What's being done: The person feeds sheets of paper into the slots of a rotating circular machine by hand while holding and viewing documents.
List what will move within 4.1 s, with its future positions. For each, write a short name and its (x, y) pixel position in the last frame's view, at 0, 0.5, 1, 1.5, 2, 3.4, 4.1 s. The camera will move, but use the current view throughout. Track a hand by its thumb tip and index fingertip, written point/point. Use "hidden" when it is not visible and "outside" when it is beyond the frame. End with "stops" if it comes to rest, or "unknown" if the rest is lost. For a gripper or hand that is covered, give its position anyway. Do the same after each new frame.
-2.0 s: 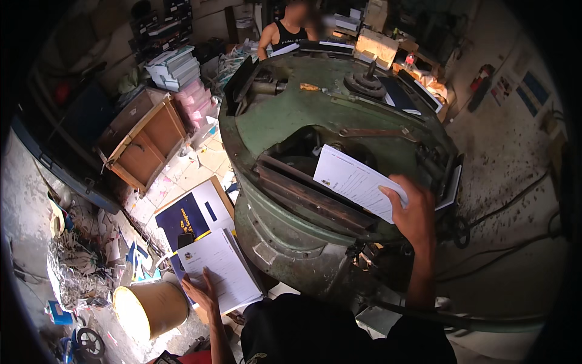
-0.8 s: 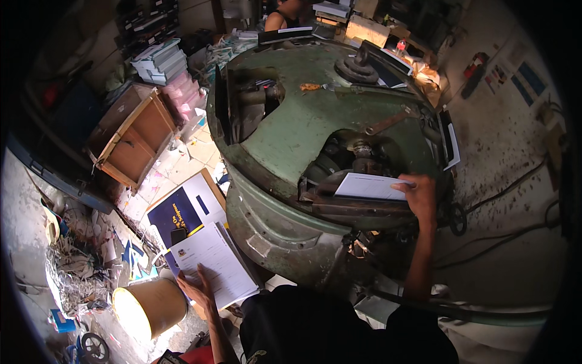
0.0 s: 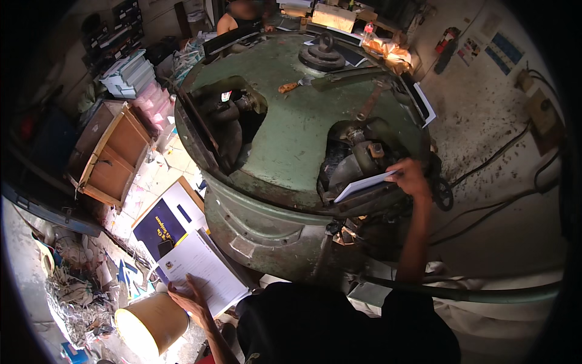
white printed paper booklet: (367, 185) (373, 187) (387, 47) stops
white printed paper booklet: (202, 273) (200, 267) (236, 222) (280, 201) (339, 155) (345, 174) (364, 185)
left hand: (187, 277)/(170, 282) (173, 274)/(178, 276) (200, 254)/(207, 252) (261, 257)/(255, 242) (202, 271)/(167, 279) (190, 272)/(169, 278) (188, 273)/(170, 279)
right hand: (389, 179)/(389, 169) (386, 177)/(386, 164) (308, 231)/(296, 195) (323, 177)/(323, 174) (367, 148)/(371, 138) (358, 175)/(358, 161) (377, 177)/(375, 169)

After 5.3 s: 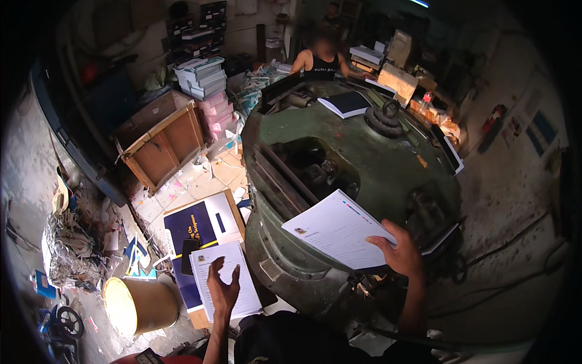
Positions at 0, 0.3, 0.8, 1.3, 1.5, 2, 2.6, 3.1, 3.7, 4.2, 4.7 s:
white printed paper booklet: (339, 231) (375, 225) (375, 216) (377, 223) (373, 226) (371, 226) (388, 237) (395, 245) (446, 221) stops
white printed paper booklet: (226, 280) (226, 280) (226, 280) (226, 280) (226, 280) (226, 280) (226, 280) (229, 279) (301, 245) (371, 217) (378, 213)
left hand: (237, 269)/(222, 259) (222, 282)/(192, 281) stops
right hand: (371, 239)/(377, 234) (399, 227)/(402, 221) (403, 223)/(408, 214) (395, 221)/(398, 211) (392, 226)/(394, 217) (389, 228)/(393, 222) (408, 236)/(413, 228) (404, 243)/(407, 237) (349, 262)/(339, 238) (400, 224)/(404, 216) (406, 217)/(410, 209)

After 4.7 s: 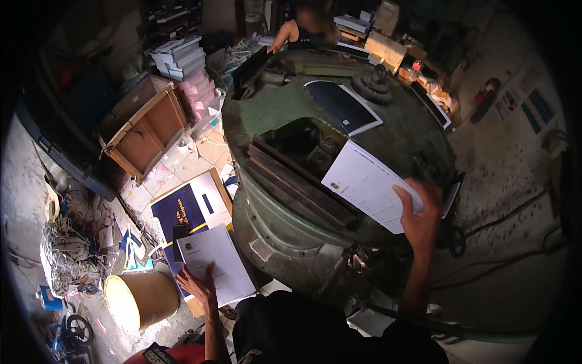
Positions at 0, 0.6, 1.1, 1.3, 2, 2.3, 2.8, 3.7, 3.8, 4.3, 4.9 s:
white printed paper booklet: (371, 187) (362, 187) (360, 187) (358, 190) (382, 208) (382, 215) (419, 218) stops
white printed paper booklet: (216, 267) (216, 267) (216, 267) (216, 267) (216, 267) (216, 267) (237, 239) (314, 215) (321, 206) (370, 178) (371, 190)
left hand: (212, 266)/(183, 264) (207, 264)/(181, 262) (207, 264)/(181, 262) (206, 265)/(181, 263) (205, 263)/(180, 262) (198, 263)/(179, 262) (208, 247)/(206, 237) (288, 250)/(287, 242) (284, 246)/(277, 234) outside (210, 260)/(177, 255)
right hand: (402, 190)/(406, 182) (386, 188)/(390, 181) (382, 189)/(386, 183) (385, 190)/(388, 183) (405, 206)/(410, 196) (399, 214)/(403, 204) (351, 224)/(352, 202) (352, 203)/(356, 199) (364, 201)/(367, 195) (407, 183)/(410, 173) (391, 189)/(389, 181)

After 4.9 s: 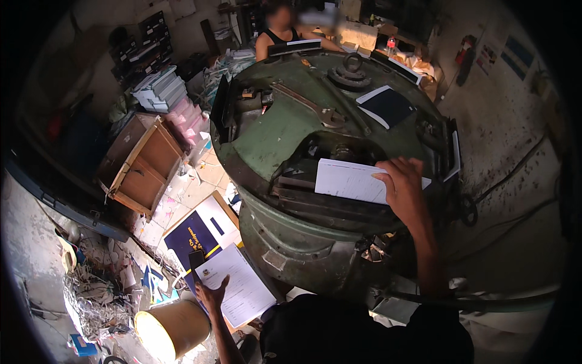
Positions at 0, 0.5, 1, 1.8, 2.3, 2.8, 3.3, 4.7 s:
white printed paper booklet: (362, 181) (359, 184) (376, 191) (397, 203) (436, 182) stops
white printed paper booklet: (235, 285) (235, 285) (235, 285) (228, 281) (280, 245) (332, 190) (371, 184) (361, 190)
left hand: (227, 278)/(195, 278) (238, 281)/(201, 287) (238, 281)/(201, 286) (198, 281)/(201, 281) (236, 254)/(249, 252) (243, 266)/(221, 260) (228, 284)/(203, 289) (228, 284)/(203, 290)
right hand: (384, 175)/(379, 167) (380, 178)/(377, 172) (398, 182)/(396, 176) (405, 200)/(403, 189) (332, 256)/(318, 231) (367, 188)/(371, 186) (399, 176)/(399, 172) (380, 185)/(377, 179)

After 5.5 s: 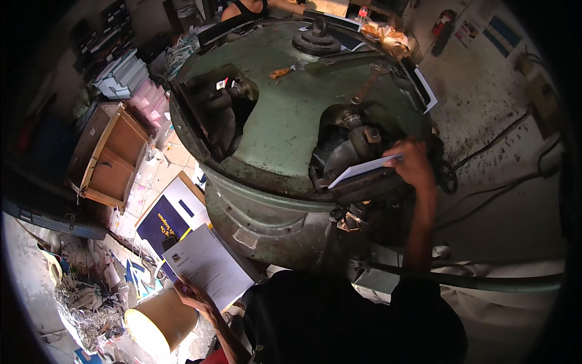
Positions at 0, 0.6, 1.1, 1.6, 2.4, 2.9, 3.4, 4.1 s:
white printed paper booklet: (366, 169) (432, 116) stops
white printed paper booklet: (207, 268) (205, 237) (295, 182) (339, 158) (332, 144) (323, 149) (336, 157) (361, 169)
left hand: (183, 273)/(182, 276) (180, 256)/(192, 256) (222, 241)/(204, 238) (213, 269)/(183, 276) (208, 267)/(182, 276) (208, 268)/(182, 277) (207, 268)/(182, 277) (201, 270)/(182, 278)
right hand: (390, 164)/(387, 155) (349, 178)/(348, 157) (336, 190)/(335, 179) (375, 151)/(378, 143) (362, 140)/(366, 133) (345, 149)/(349, 145) (359, 155)/(364, 149) (378, 164)/(380, 153)

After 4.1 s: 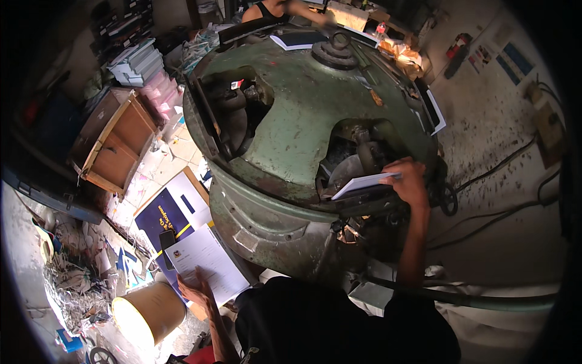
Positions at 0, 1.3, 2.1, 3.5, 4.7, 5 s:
white printed paper booklet: (366, 184) (436, 156) stops
white printed paper booklet: (206, 266) (337, 170) (352, 154) (358, 172) (394, 181) (441, 170)
white printed paper booklet: hidden (209, 269) (209, 269) (209, 269) (198, 257) (239, 205)
left hand: (197, 269)/(177, 274) (235, 242)/(213, 236) (211, 264)/(179, 272) (207, 264)/(177, 270) (166, 264)/(167, 267) (185, 230)/(186, 227)
right hand: (383, 181)/(386, 170) (373, 168)/(370, 161) (386, 155)/(389, 147) (370, 172)/(370, 166) (391, 181)/(391, 172) (335, 214)/(324, 176)

